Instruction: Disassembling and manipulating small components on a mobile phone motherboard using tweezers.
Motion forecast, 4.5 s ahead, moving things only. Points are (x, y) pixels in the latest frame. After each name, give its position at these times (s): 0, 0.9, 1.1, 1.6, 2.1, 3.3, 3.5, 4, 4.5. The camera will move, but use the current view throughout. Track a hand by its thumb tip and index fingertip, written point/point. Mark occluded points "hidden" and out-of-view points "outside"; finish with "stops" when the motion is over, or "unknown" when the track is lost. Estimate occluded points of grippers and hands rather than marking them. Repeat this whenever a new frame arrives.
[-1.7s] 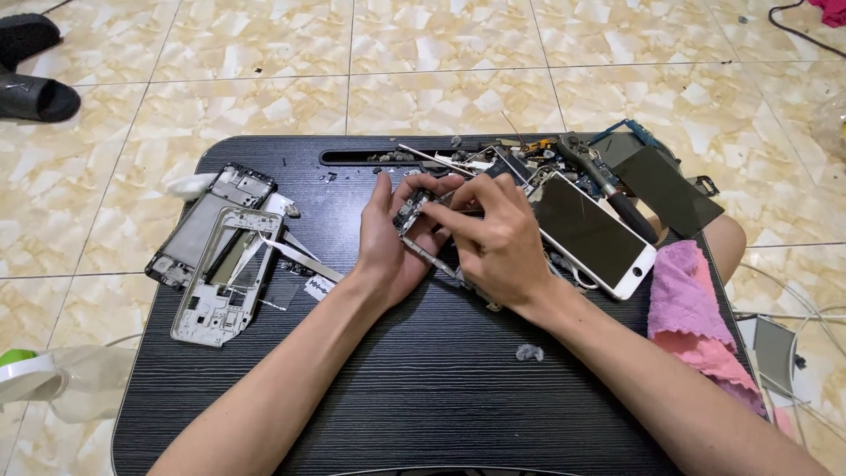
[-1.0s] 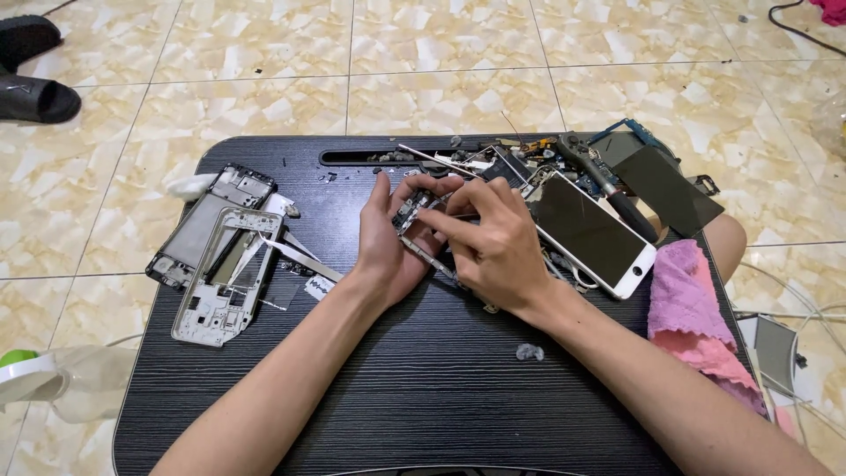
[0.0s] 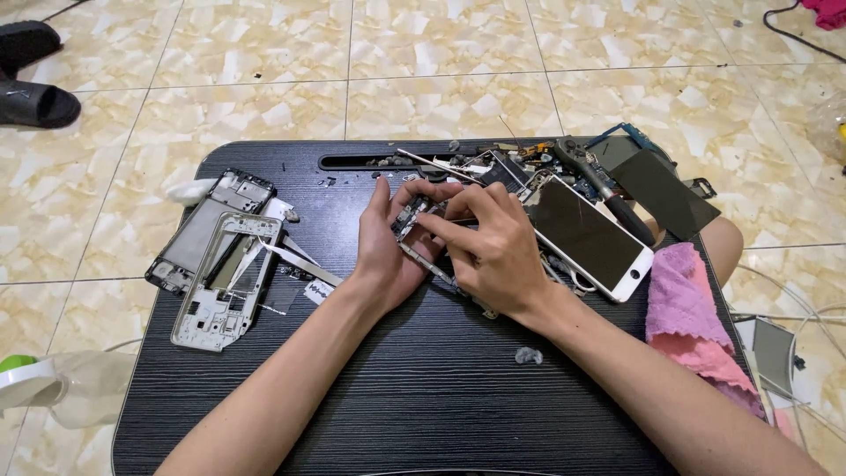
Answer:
stripped phone chassis with circuit board: (440, 257) (443, 256) (441, 255) (453, 244) (441, 248) (432, 249) (426, 248) (435, 246) (431, 243)
left hand: (372, 175)/(424, 189) (374, 174)/(427, 187) (375, 173)/(427, 187) (423, 172)/(443, 166) (384, 165)/(442, 166) (374, 177)/(438, 169) (373, 180)/(437, 170) (365, 170)/(430, 168) (368, 166)/(425, 164)
right hand: (447, 223)/(418, 222) (449, 214)/(422, 213) (446, 218)/(417, 219) (466, 198)/(445, 185) (472, 188)/(457, 178) (462, 198)/(444, 192) (460, 202)/(442, 196) (462, 206)/(434, 190) (459, 207)/(429, 197)

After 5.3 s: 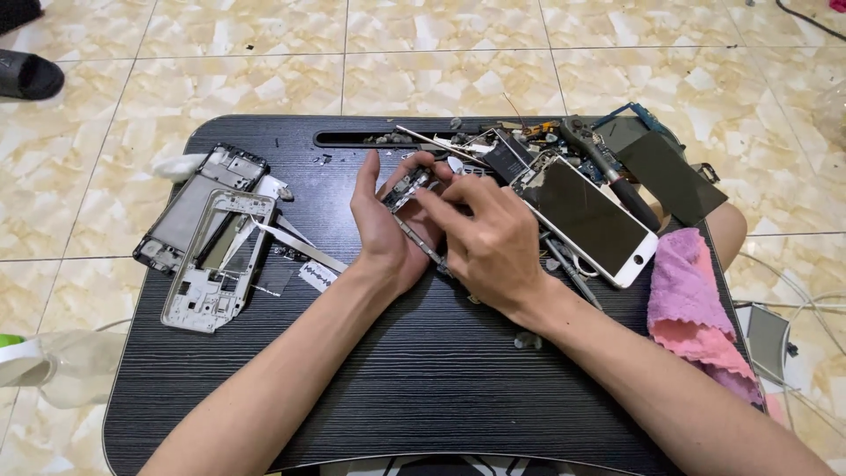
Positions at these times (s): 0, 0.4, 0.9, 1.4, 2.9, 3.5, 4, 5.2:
silver metal tweezers: hidden hidden hidden hidden (476, 211) (489, 192) (485, 190) (470, 224)
right hand: (445, 207)/(413, 196) (450, 198)/(418, 187) (452, 195)/(419, 186) (453, 197)/(420, 186) (475, 180)/(445, 165) (447, 180)/(430, 177) (446, 181)/(430, 182) (426, 216)/(419, 198)

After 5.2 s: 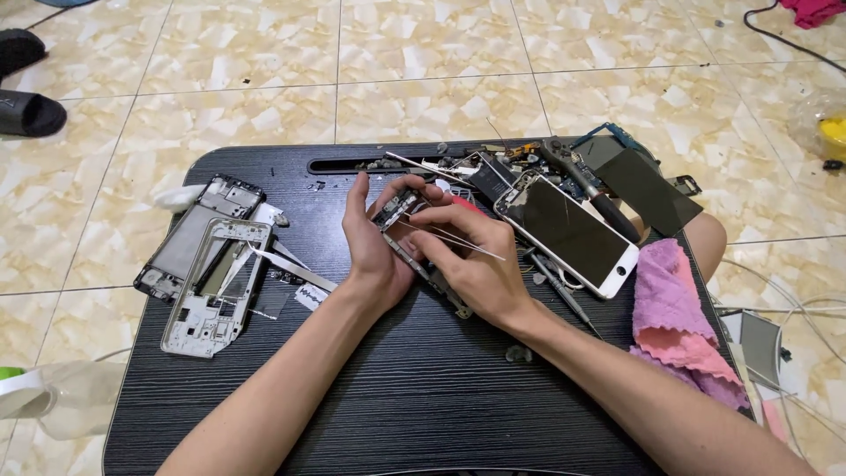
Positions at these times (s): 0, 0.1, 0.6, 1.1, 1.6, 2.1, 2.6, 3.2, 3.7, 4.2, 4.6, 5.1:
stripped phone chassis with circuit board: (424, 254) (424, 255) (423, 252) (425, 254) (417, 251) (417, 249) (417, 250) (416, 248) (413, 246) stops
silver metal tweezers: (456, 239) (457, 240) (452, 238) (451, 233) (443, 225) (442, 224) (443, 228) (441, 228) (437, 236) (441, 232) (441, 237) (435, 242)
right hand: (414, 233)/(406, 216) (417, 232)/(410, 218) (412, 238)/(416, 224) (420, 233)/(426, 222) (399, 221)/(408, 221) (402, 217)/(411, 216) (404, 221)/(410, 225) (407, 218)/(411, 221) (398, 224)/(405, 227) (407, 215)/(411, 224) (405, 221)/(411, 230) (400, 225)/(407, 238)

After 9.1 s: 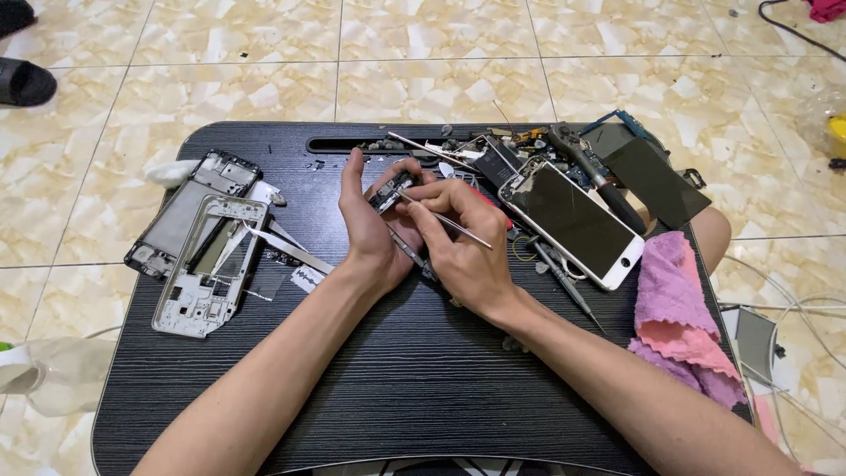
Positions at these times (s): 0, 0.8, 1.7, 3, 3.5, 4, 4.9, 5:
right hand: (407, 203)/(414, 213) (402, 211)/(406, 219) (406, 206)/(413, 215) (404, 209)/(408, 221) (405, 210)/(409, 228) (407, 206)/(414, 222) (396, 213)/(403, 230) (401, 212)/(408, 227)

